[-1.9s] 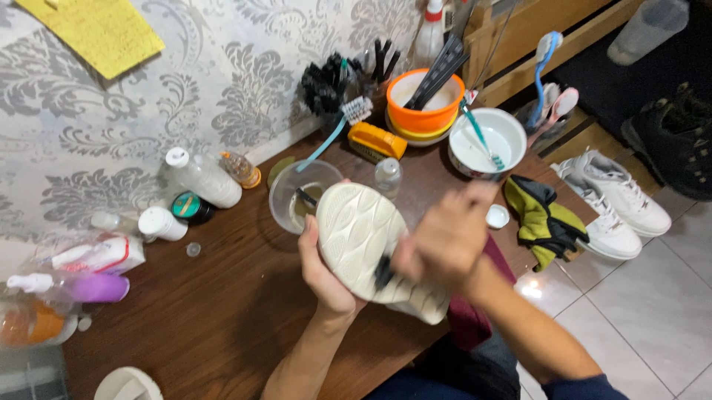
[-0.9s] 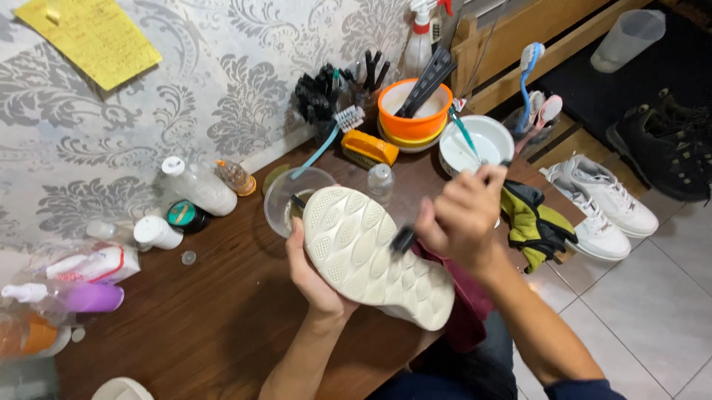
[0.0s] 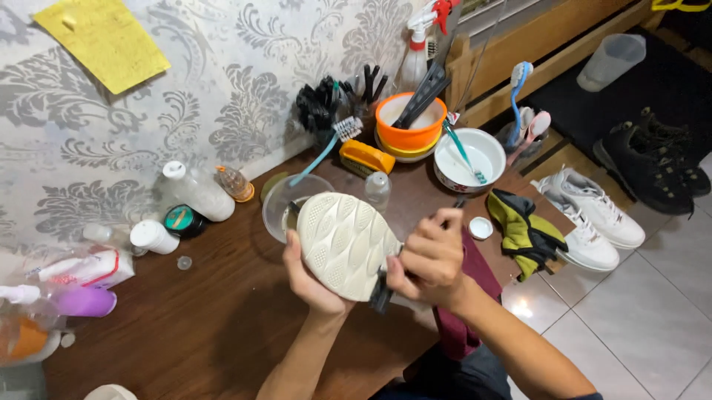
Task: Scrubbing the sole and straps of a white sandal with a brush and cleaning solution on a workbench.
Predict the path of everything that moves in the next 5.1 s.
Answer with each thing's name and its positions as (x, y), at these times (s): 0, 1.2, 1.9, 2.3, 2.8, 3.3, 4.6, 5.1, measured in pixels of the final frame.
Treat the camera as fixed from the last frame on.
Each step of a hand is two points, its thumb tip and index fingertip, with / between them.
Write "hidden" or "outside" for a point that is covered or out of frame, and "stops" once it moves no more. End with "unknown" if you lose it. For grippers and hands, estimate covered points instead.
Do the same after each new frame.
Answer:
white sandal: (360, 253) (373, 246) (367, 248) (368, 245) (364, 242) (358, 232) (371, 268) (403, 312)
black scrubbing toothbrush: (390, 280) (419, 227) (402, 262) (405, 246) (401, 239) (396, 229) (420, 240) (409, 263)
left hand: (300, 223)/(326, 199) (307, 214)/(336, 192) (297, 222)/(336, 191) (303, 221)/(331, 190) (300, 212)/(320, 184) (295, 212)/(313, 180) (348, 304)/(364, 242) (450, 397)/(461, 330)
right hand: (391, 258)/(414, 274) (426, 202)/(443, 226) (423, 236)/(426, 257) (427, 216)/(434, 237) (413, 218)/(427, 236) (404, 203)/(420, 223) (433, 217)/(409, 224) (415, 275)/(419, 302)

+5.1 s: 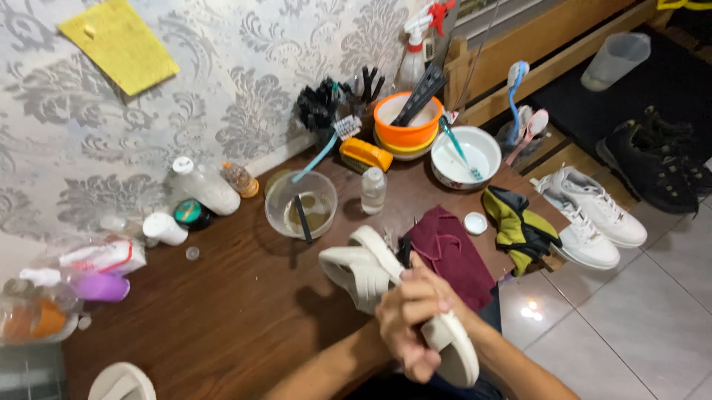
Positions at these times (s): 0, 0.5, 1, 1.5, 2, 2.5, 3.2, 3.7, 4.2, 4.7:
white sandal: (395, 294) (385, 243) (371, 226) (372, 230) (372, 231) (375, 236) (372, 238) (374, 241) (375, 242) (379, 241)
black scrubbing toothbrush: (405, 251) (408, 238) (403, 216) (397, 224) (392, 228) (396, 224) (376, 235) (372, 240) (372, 232) (382, 202)
left hand: (428, 365)/(444, 307) (378, 210)/(360, 180) (340, 191)/(343, 175) (365, 255)/(345, 180) (363, 259)/(347, 191) (369, 262)/(350, 196) (369, 265)/(354, 199) (370, 272)/(358, 205) stops
right hand: (411, 262)/(413, 288) (388, 264)/(395, 233) (402, 211)/(413, 223) (399, 206)/(411, 221) (395, 208)/(409, 224) (399, 204)/(410, 221) (375, 215)/(393, 230) (365, 218)/(385, 232) (374, 207)/(390, 223) (386, 177)/(401, 195)

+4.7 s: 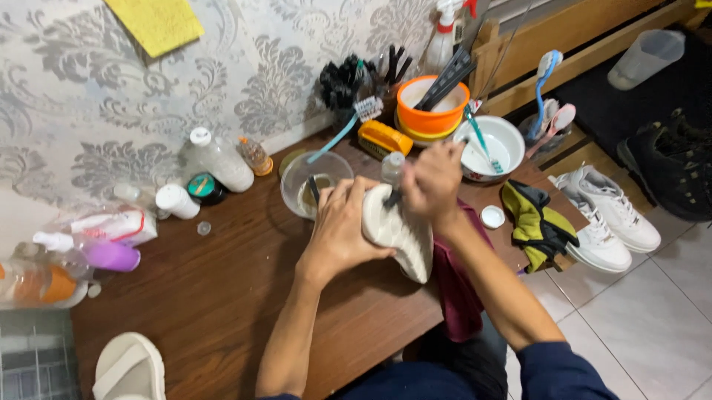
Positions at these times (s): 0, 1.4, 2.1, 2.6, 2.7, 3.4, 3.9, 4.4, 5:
white sandal: (397, 231) (385, 227) (388, 238) (375, 238) (380, 236) (376, 231) (374, 231) (375, 230) (400, 230)
black scrubbing toothbrush: (400, 192) (528, 258) (425, 236) (409, 248) (419, 246) (517, 206) (377, 244) (378, 240) (404, 186)
maroon cloth: (459, 273) (490, 250) (416, 215) (420, 220) (418, 237) (465, 241) stops
left hand: (390, 260)/(378, 190) (389, 258)/(376, 190) (392, 252)/(391, 207) (387, 258)/(370, 208) (388, 259)/(366, 211) (368, 273)/(307, 205) (380, 256)/(365, 201) (390, 260)/(377, 203) (387, 257)/(374, 200)
right hand: (407, 166)/(419, 186) (496, 238)/(506, 235) (410, 218)/(401, 215) (408, 242)/(395, 235) (424, 245)/(419, 240) (511, 205)/(500, 205) (376, 219)/(398, 231) (375, 220)/(393, 230) (415, 163)/(430, 180)

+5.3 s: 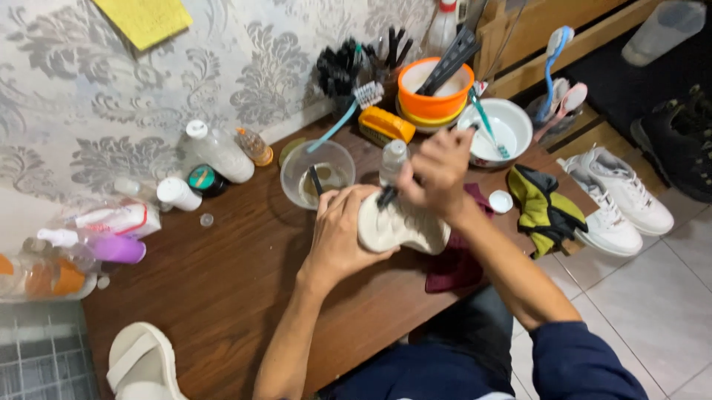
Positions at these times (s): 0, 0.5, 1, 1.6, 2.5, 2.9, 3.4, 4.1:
white sandal: (402, 223) (399, 229) (403, 253) (407, 257) (405, 261) (398, 263) (386, 268) (391, 262)
black scrubbing toothbrush: (397, 190) (402, 190) (463, 196) (429, 283) (459, 224) (440, 250) (430, 254) (439, 253)
left hand: (392, 251)/(378, 194) (383, 254)/(377, 202) (391, 275)/(393, 259) (414, 290)/(399, 274) (403, 295)/(386, 295) (393, 305)/(375, 298) (366, 305)/(332, 271) (404, 283)/(397, 257)
right hand: (407, 163)/(425, 178) (417, 158)/(425, 184) (472, 195)/(465, 214) (435, 257)/(443, 286) (477, 211)/(474, 235) (454, 231)/(455, 261) (443, 234)/(451, 261) (454, 239)/(463, 256)

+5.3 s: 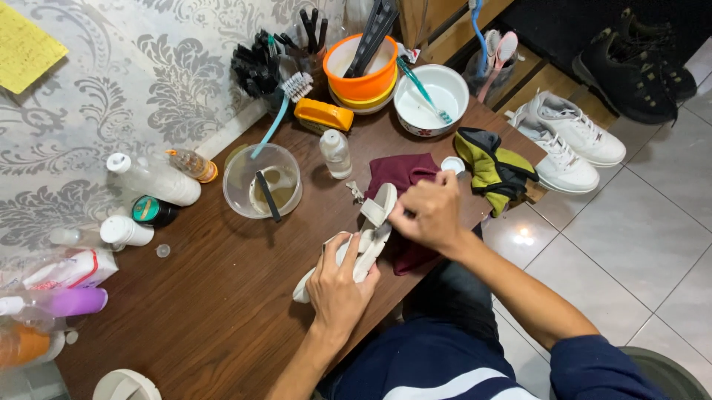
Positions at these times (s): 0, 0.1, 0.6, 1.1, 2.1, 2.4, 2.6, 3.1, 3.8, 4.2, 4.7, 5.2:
white sandal: (354, 244) (354, 245) (356, 242) (348, 244) (354, 240) (353, 243) (355, 243) (346, 233) (347, 220) (340, 220) (351, 218) (358, 227)
black scrubbing toothbrush: (394, 223) (401, 200) (398, 211) (403, 214) (408, 236) (416, 229) (414, 246) (401, 249) (400, 241) (410, 179) (429, 153) (396, 211)
left hand: (369, 262)/(359, 235) (369, 263)/(359, 235) (373, 262)/(359, 210) (389, 241)/(380, 198) (390, 248)/(388, 227) (383, 246)/(389, 234) (417, 266)/(393, 233) (381, 249)/(382, 230) (435, 254)/(385, 219) (381, 228)/(369, 215) (391, 246)/(377, 223) (376, 242)/(367, 207)
right hand: (405, 201)/(408, 219) (416, 180)/(418, 199) (408, 191)/(415, 206) (407, 195)/(413, 209) (423, 212)/(434, 229) (455, 199)/(452, 214) (431, 221)/(447, 240) (409, 227)/(431, 239) (427, 212)/(433, 228) (435, 145)/(447, 170) (455, 118)/(466, 150) (424, 167)/(438, 193)

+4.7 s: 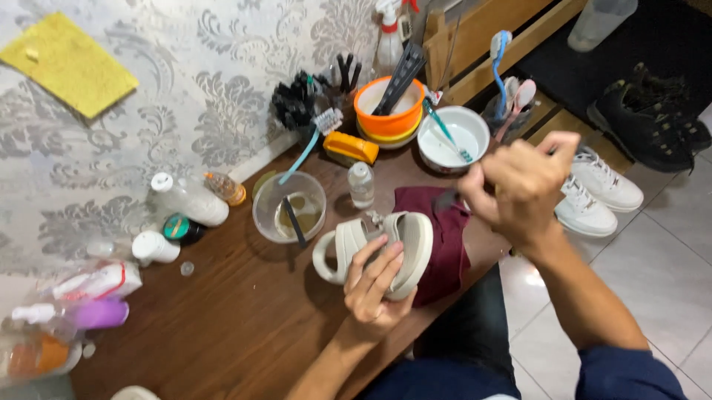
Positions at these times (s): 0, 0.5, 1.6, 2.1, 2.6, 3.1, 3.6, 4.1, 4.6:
white sandal: (378, 251) (384, 261) (392, 258) (387, 257) (378, 256) (387, 251) (388, 253) (392, 257) (390, 259)
black scrubbing toothbrush: (455, 194) (424, 248) (429, 235) (438, 241) (427, 240) (425, 252) (423, 268) (425, 274) (424, 267)
left hand: (416, 281)/(403, 257) (399, 276)/(394, 242) (411, 278)/(405, 263) (403, 279)/(405, 264) (398, 261)/(386, 249) (411, 271)/(393, 253) (397, 280)/(400, 266) (418, 291)/(408, 281) (409, 293)/(399, 294)
right hand: (482, 164)/(491, 194) (452, 208)/(465, 234) (447, 199)/(460, 217) (447, 211)/(461, 232) (435, 212)/(450, 235) (433, 225)/(442, 247) (426, 241)/(439, 261) (433, 246)/(439, 267) (433, 244)/(440, 262)

